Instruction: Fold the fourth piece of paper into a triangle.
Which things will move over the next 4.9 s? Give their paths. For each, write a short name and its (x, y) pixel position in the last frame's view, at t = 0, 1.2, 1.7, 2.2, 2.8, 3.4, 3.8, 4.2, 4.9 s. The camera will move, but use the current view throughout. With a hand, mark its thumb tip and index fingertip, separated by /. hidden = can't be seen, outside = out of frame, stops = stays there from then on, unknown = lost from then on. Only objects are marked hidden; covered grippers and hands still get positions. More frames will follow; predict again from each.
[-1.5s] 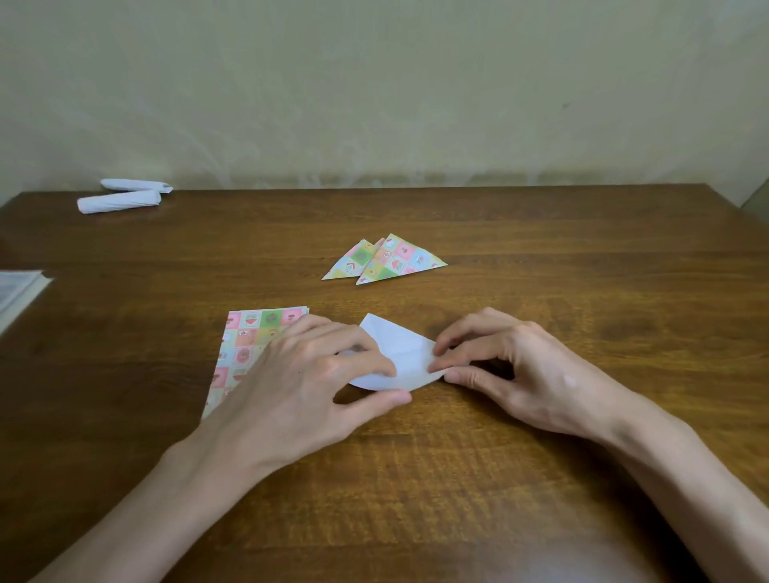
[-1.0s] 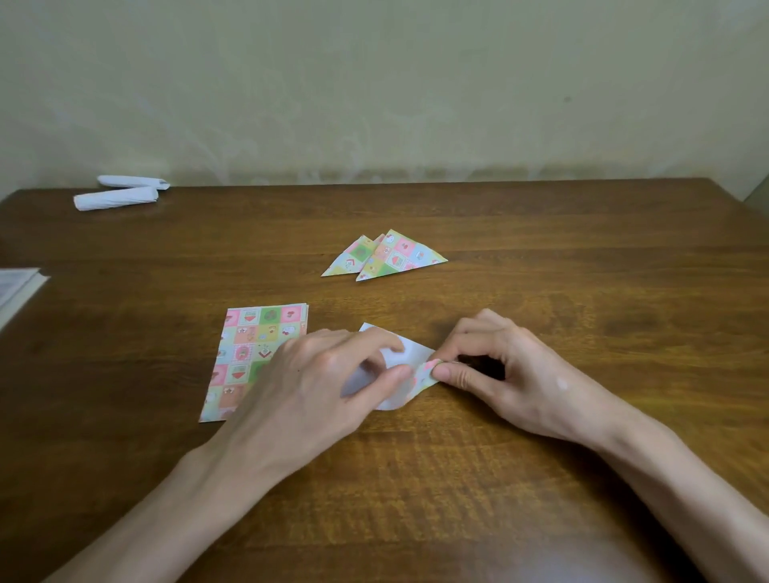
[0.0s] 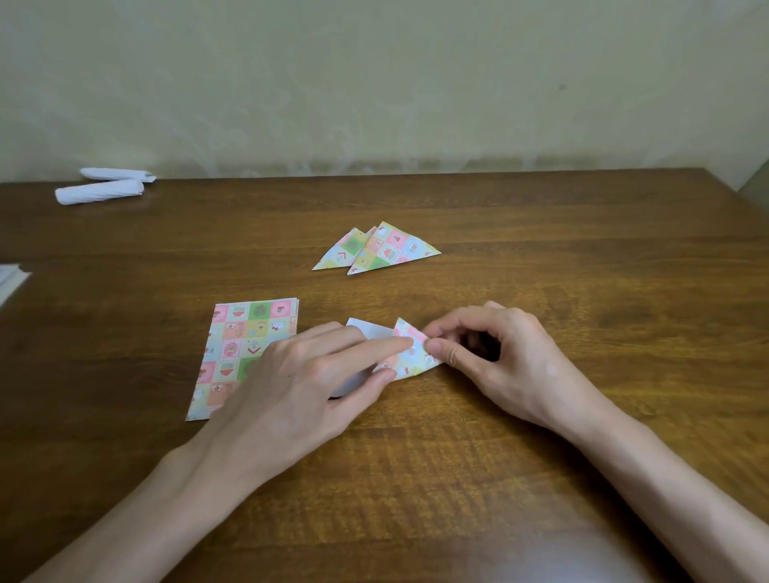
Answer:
left hand: (388, 370)/(404, 340) (385, 397)/(414, 375) (382, 389)/(415, 359) (381, 384)/(399, 346) (383, 378)/(401, 349) stops
right hand: (429, 349)/(426, 346) (423, 342)/(422, 340) (433, 348)/(429, 341) (434, 329)/(435, 338) (437, 352)/(437, 346) (442, 349)/(436, 345) (444, 353)/(437, 350) (444, 352)/(437, 349) (451, 335)/(435, 317)

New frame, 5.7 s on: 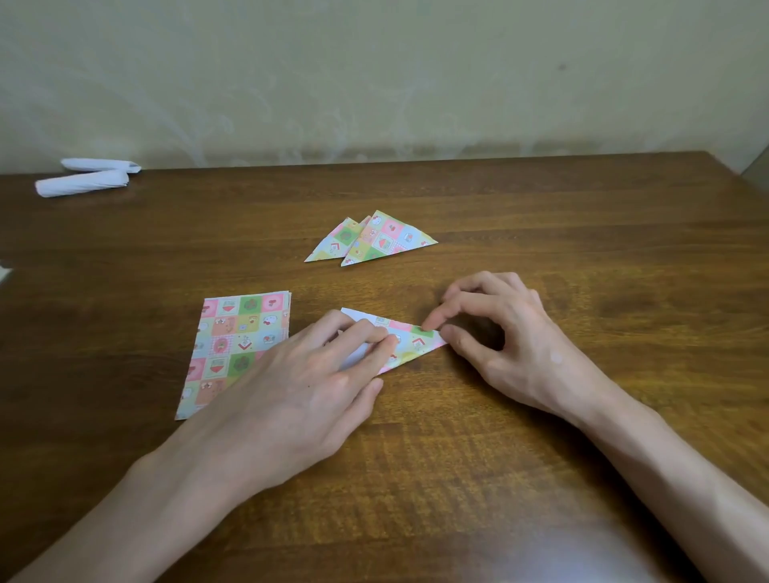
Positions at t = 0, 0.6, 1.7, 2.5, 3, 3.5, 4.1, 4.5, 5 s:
left hand: (382, 380)/(392, 345) (387, 392)/(401, 345) (384, 394)/(404, 335) (390, 358)/(400, 330) (371, 379)/(396, 337) (359, 389)/(392, 337) (359, 389)/(390, 336) (373, 382)/(394, 339) (376, 378)/(397, 338)
right hand: (443, 331)/(424, 329) (420, 343)/(416, 326) (395, 362)/(417, 331) (395, 365)/(417, 330) (397, 364)/(417, 331) (374, 370)/(416, 334) (367, 377)/(416, 332) (377, 377)/(415, 331) (392, 365)/(406, 301)

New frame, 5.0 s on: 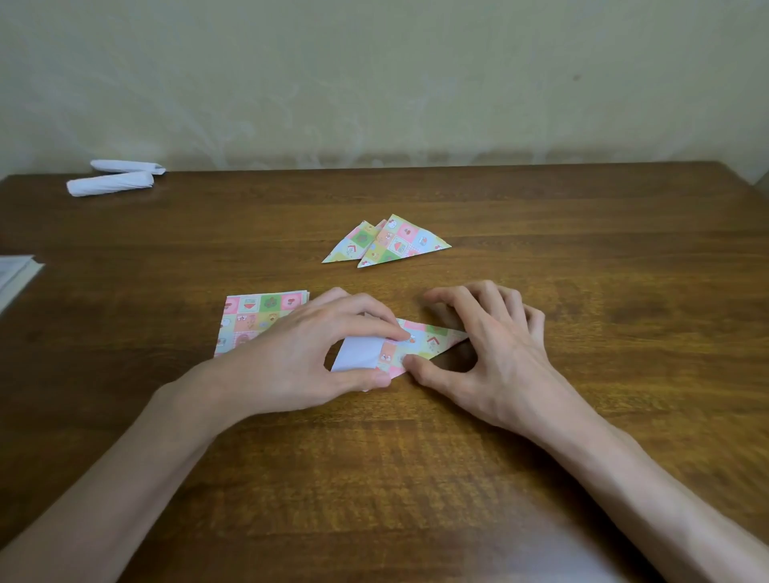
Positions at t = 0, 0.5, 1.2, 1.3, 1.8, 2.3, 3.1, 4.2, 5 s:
patterned origami paper with white back: (390, 349) (396, 350) (394, 351) (395, 349) (395, 348) (394, 351) (388, 339) (399, 334) (401, 336)
left hand: (392, 375)/(412, 338) (402, 369)/(417, 338) (399, 367)/(426, 344) (396, 367)/(435, 346) (400, 366)/(432, 350) (386, 382)/(413, 355) (385, 380)/(392, 334) (386, 367)/(392, 358) (390, 364)/(406, 359)
right hand: (408, 364)/(421, 303) (421, 356)/(426, 301) (442, 339)/(435, 294) (449, 336)/(441, 292) (473, 327)/(447, 291) (416, 352)/(430, 302) (413, 361)/(411, 350) (428, 348)/(419, 343) (446, 366)/(411, 353)

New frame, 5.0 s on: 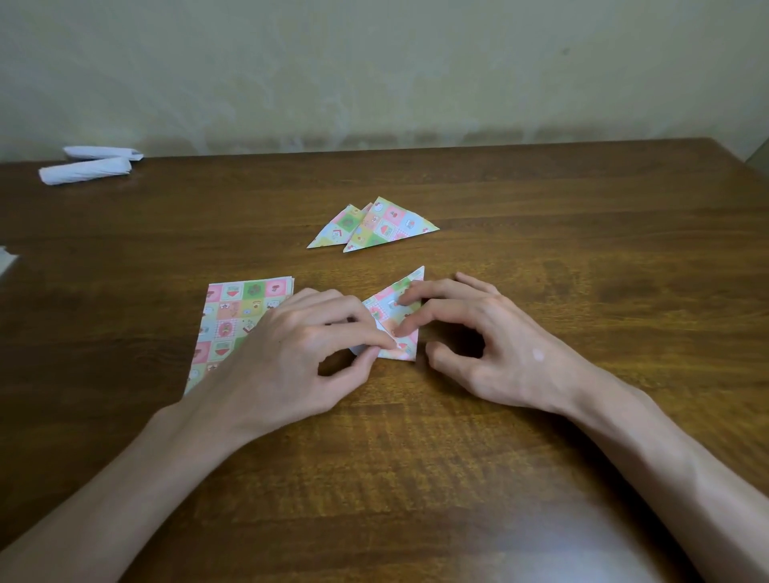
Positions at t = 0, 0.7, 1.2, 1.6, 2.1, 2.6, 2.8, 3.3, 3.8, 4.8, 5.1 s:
left hand: (376, 348)/(392, 343) (368, 367)/(397, 344) (371, 368)/(402, 344) (370, 371)/(400, 344) (371, 373)/(403, 344) (360, 381)/(393, 358) (370, 386)/(410, 354) (359, 371)/(391, 359) (349, 364)/(372, 362) (369, 341)/(371, 322) (365, 343)/(366, 317)
right hand: (432, 349)/(397, 337) (437, 355)/(396, 320) (410, 352)/(392, 307) (413, 356)/(389, 305) (402, 347)/(389, 307) (401, 352)/(381, 283) (401, 353)/(381, 281) (402, 354)/(382, 283) (401, 354)/(381, 284) (366, 346)/(374, 287) (373, 346)/(374, 277)

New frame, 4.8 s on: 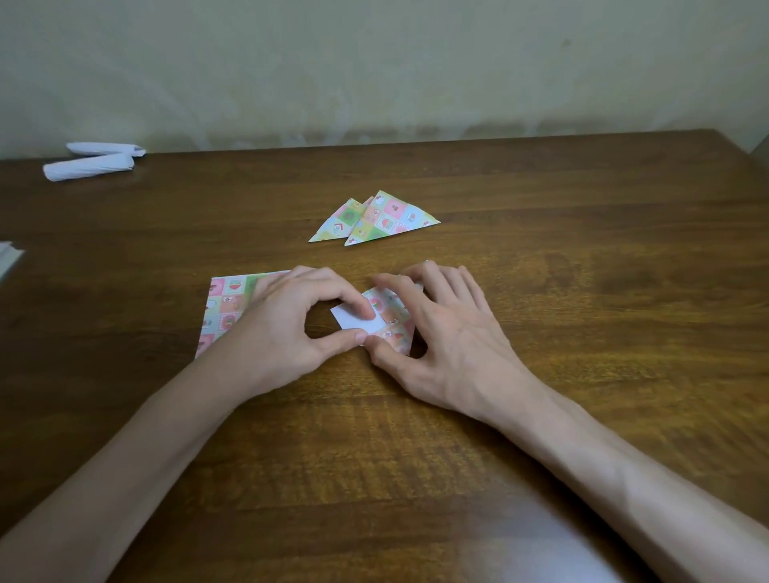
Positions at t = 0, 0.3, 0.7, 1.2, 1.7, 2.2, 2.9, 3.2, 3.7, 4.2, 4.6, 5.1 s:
patterned origami paper with white back: (386, 315) (385, 314) (385, 314) (386, 315) (384, 327) (377, 326) (389, 311) (391, 307) (390, 307) (391, 298) stops
left hand: (371, 333)/(372, 314) (367, 335)/(367, 309) (364, 336)/(368, 316) (361, 339)/(380, 330) (372, 354)/(376, 340) (373, 357)/(395, 305) (381, 371)/(393, 339) (379, 346)/(386, 341) (378, 355)/(378, 331) (367, 318)/(369, 320) (376, 296)/(374, 265) (383, 309)/(392, 291)
right hand: (368, 337)/(375, 279) (375, 338)/(375, 269) (407, 347)/(390, 263) (409, 328)/(386, 275) (411, 326)/(397, 283) (406, 319)/(394, 276) (424, 311)/(418, 307) (419, 352)/(412, 336) (411, 361)/(414, 337) (422, 325)/(426, 331) (416, 313)/(431, 329) (407, 317)/(423, 326)

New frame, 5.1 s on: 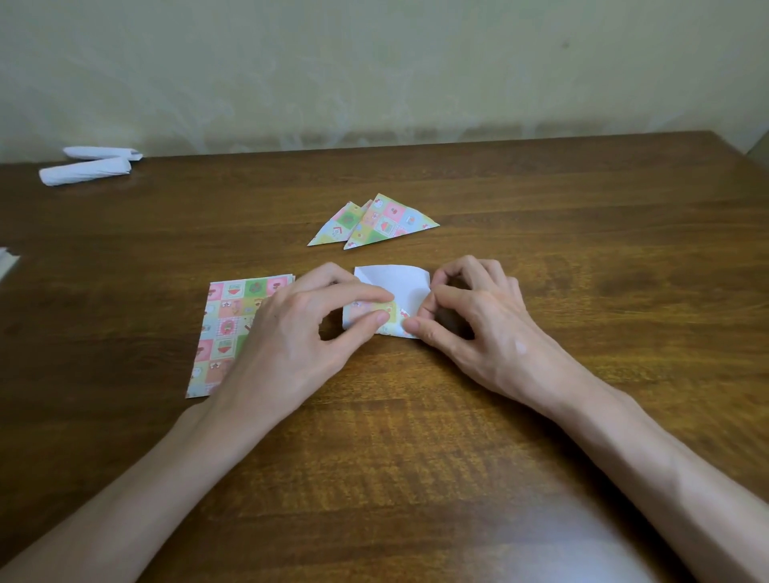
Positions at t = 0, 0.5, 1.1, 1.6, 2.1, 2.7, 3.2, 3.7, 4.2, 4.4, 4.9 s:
left hand: (383, 313)/(391, 296) (382, 320)/(394, 308) (364, 345)/(391, 325) (363, 343)/(391, 326) (362, 346)/(390, 329) (358, 357)/(394, 329) (361, 353)/(400, 328) (369, 359)/(400, 330) (380, 317)/(387, 291) (374, 330)/(376, 320) (365, 333)/(376, 324)
right hand: (407, 321)/(423, 330) (408, 327)/(427, 333) (410, 328)/(427, 330) (409, 329)/(427, 332) (411, 326)/(419, 320) (427, 317)/(415, 315) (420, 328)/(399, 315) (398, 331)/(399, 322) (396, 330)/(401, 323) (396, 330)/(401, 324) (377, 331)/(412, 325)

